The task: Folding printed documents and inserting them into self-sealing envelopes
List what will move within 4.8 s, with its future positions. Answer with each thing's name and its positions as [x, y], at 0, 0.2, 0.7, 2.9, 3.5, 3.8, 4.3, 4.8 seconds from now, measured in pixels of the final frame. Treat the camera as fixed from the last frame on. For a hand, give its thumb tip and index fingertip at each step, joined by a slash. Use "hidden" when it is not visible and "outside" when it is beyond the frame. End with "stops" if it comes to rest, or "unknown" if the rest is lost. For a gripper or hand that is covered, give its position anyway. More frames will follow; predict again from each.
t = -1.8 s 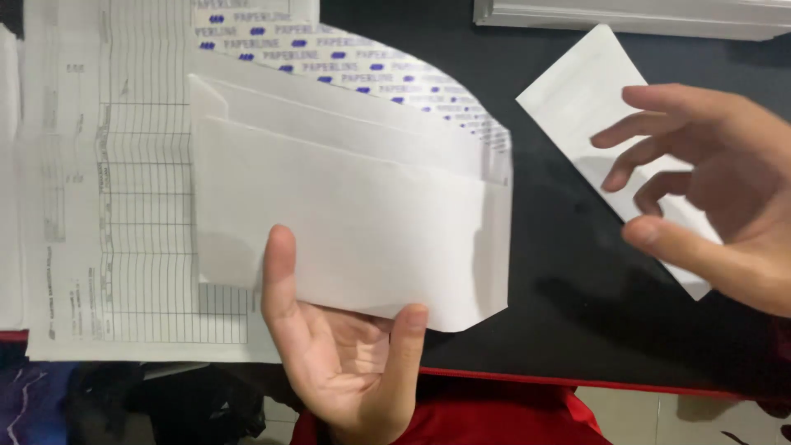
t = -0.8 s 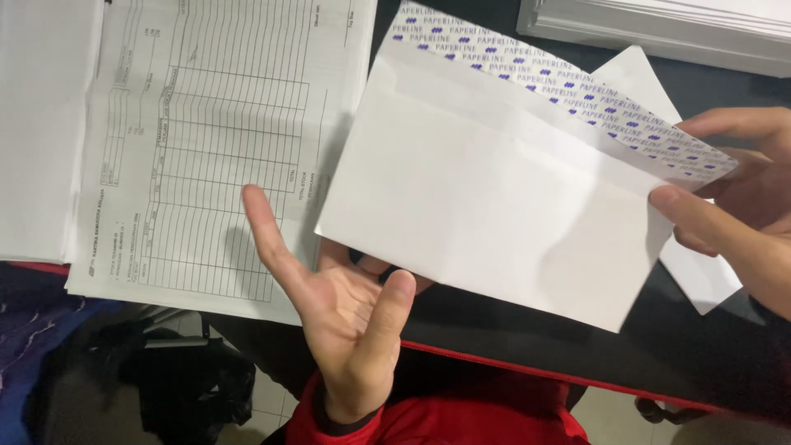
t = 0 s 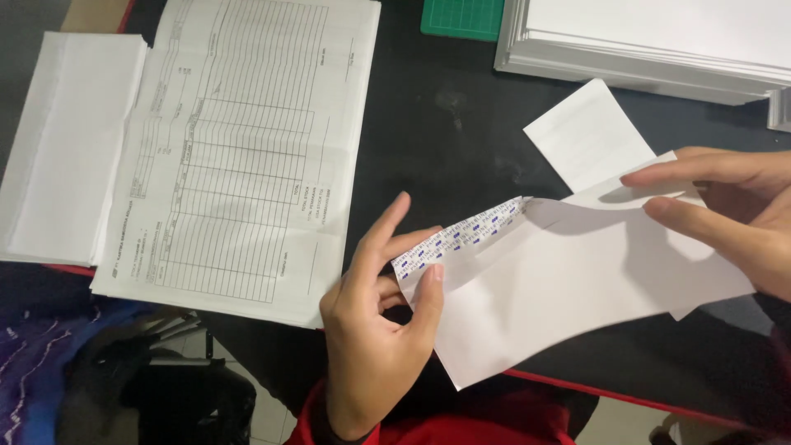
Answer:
white self-sealing envelope: [575, 266] [568, 261] [566, 262] [86, 143] stops
printed form with finely ruled table: [624, 179] [624, 179] [624, 179] [633, 193] [631, 172] [629, 175] [607, 181] [512, 197]
left hand: [431, 263]/[414, 208] [449, 285]/[426, 236] [428, 289]/[433, 281] [268, 260]/[259, 222] [607, 328]/[553, 207] [619, 328]/[602, 254] [510, 280]/[517, 322] [415, 315]/[381, 301]
right hand: [647, 202]/[623, 184] [651, 198]/[630, 177] [682, 185]/[663, 184] [630, 220]/[646, 139] [671, 175]/[628, 139] [645, 181]/[598, 156] outside/[594, 128] [584, 210]/[594, 228]

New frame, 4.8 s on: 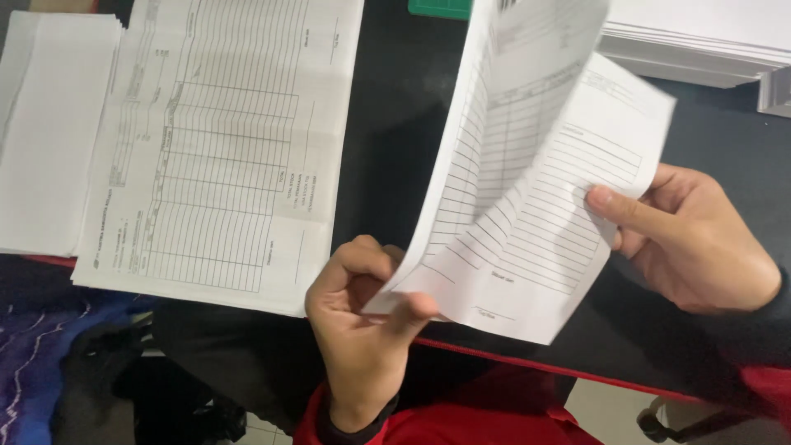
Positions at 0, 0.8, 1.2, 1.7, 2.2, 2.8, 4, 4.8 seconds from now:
printed form with finely ruled table: [525, 185] [553, 220] [551, 220] [543, 219] [533, 220] [530, 211] [536, 221] [540, 220]
left hand: [433, 307]/[394, 292] [347, 217]/[320, 203] [635, 345]/[670, 274] [632, 352]/[675, 285] [540, 318]/[540, 229] [536, 314]/[507, 268] [528, 337]/[518, 250] [525, 335]/[516, 248]
right hand: [596, 199]/[606, 217] [710, 241]/[749, 172] [700, 267]/[750, 201] [660, 261]/[634, 196] [631, 238]/[621, 195] [487, 258]/[427, 204] [523, 193]/[483, 135] [683, 292]/[692, 190]

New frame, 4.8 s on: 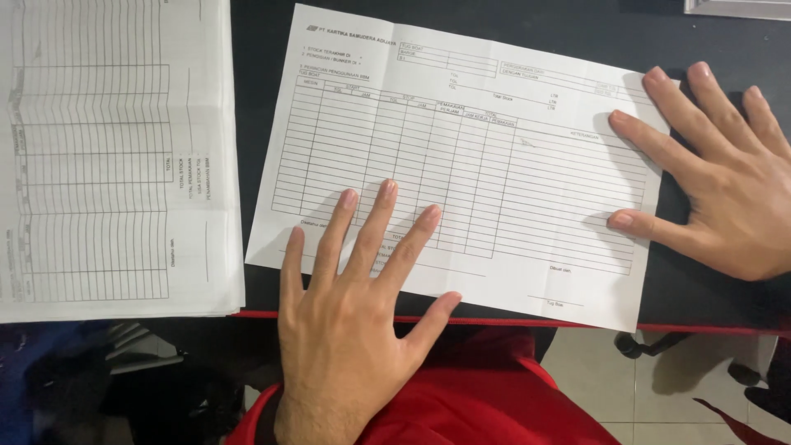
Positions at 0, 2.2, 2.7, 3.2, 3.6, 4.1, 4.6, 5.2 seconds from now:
printed form with finely ruled table: [463, 171] hidden [485, 291] [389, 222] [167, 205] [122, 174] [53, 177] [46, 174]
left hand: [458, 297]/[433, 207] [449, 279]/[378, 182] [415, 259]/[379, 185] [157, 314]/[133, 293] outside outside outside [125, 324]/[113, 248]

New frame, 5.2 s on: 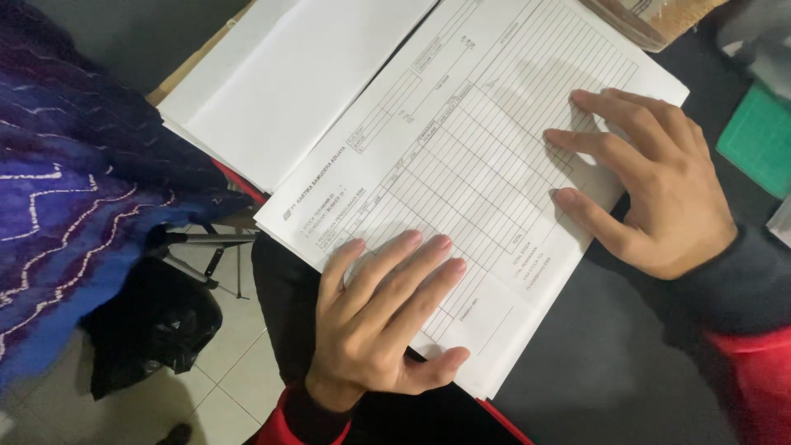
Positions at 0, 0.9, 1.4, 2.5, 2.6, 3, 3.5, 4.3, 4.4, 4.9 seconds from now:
printed form with finely ruled table: [476, 179] [477, 180] [472, 177] [457, 178] [455, 177] [471, 182] [450, 170] stops
white self-sealing envelope: hidden hidden hidden hidden hidden hidden outside outside outside [692, 314]
left hand: [464, 357]/[460, 264] [461, 355]/[453, 285] [456, 334]/[452, 285] [456, 360]/[451, 284] [466, 362]/[454, 284] [467, 357]/[461, 286] [521, 379]/[475, 306] outside/[784, 434] outside/[762, 428] outside
right hand: [562, 198]/[555, 138] [529, 274]/[512, 189] [552, 211]/[560, 131] [595, 160]/[599, 103] [599, 170]/[602, 112] [542, 228]/[532, 172] [622, 230]/[630, 203] outside outside outside

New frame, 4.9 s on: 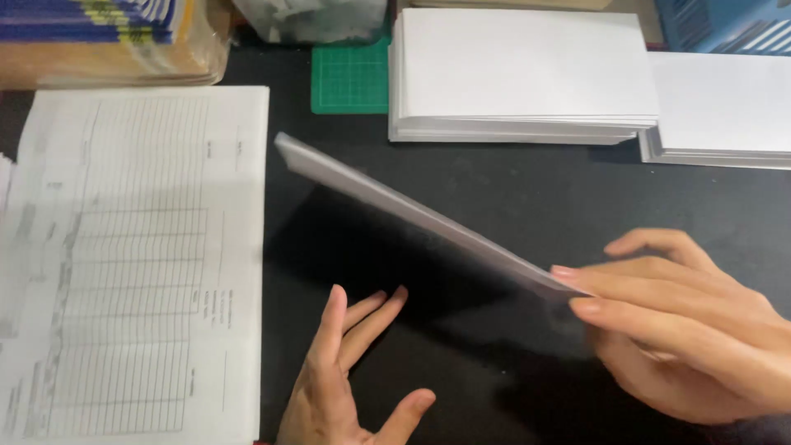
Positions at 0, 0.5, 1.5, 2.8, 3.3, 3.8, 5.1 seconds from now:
white self-sealing envelope: [433, 216] [441, 306] [478, 309] [476, 314] [465, 295] [480, 306] [430, 325]
left hand: [436, 390]/[335, 287] [408, 399]/[385, 333] [459, 397]/[449, 343] [440, 412]/[442, 365] [449, 427]/[413, 353] [449, 429]/[411, 350] [381, 367]/[367, 303]
right hand: [590, 302]/[578, 301] [541, 338]/[493, 255] [534, 321]/[503, 260] [553, 332]/[545, 235] [534, 335]/[521, 308] [543, 341]/[508, 318] [563, 259]/[566, 266]

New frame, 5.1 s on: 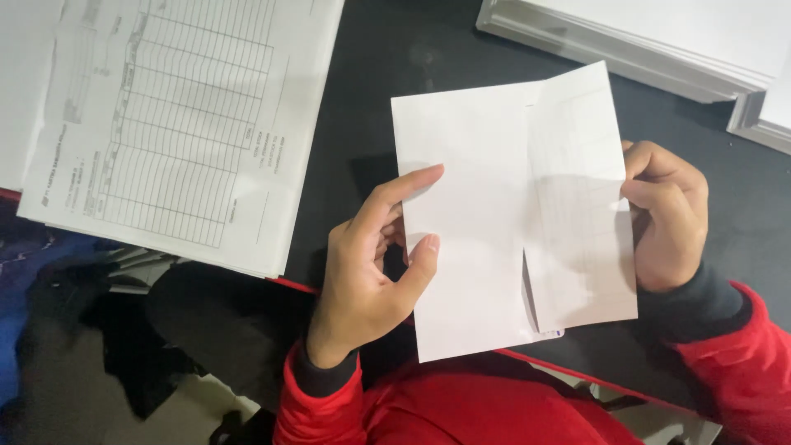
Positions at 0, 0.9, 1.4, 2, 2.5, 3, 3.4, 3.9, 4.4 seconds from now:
white self-sealing envelope: [476, 222] [465, 202] [475, 218] [483, 214] stops
printed material request form: [581, 198] [578, 207] [584, 193] [599, 225] [673, 233] [587, 241] [589, 239] [602, 220] [604, 247]
left hand: [432, 237]/[436, 174] [431, 214]/[440, 169] [466, 229]/[452, 176] [553, 324]/[553, 287] [652, 369]/[596, 330] [555, 335]/[552, 267] [483, 356]/[494, 294] [522, 360]/[462, 251] [520, 318]/[516, 262]
right hand: [626, 197]/[626, 206] [638, 208]/[640, 215] [645, 187]/[650, 199] [621, 242]/[624, 185] [659, 266]/[588, 197] [651, 213]/[604, 224] [659, 192]/[631, 216] [689, 221]/[671, 202] [701, 242]/[693, 218]

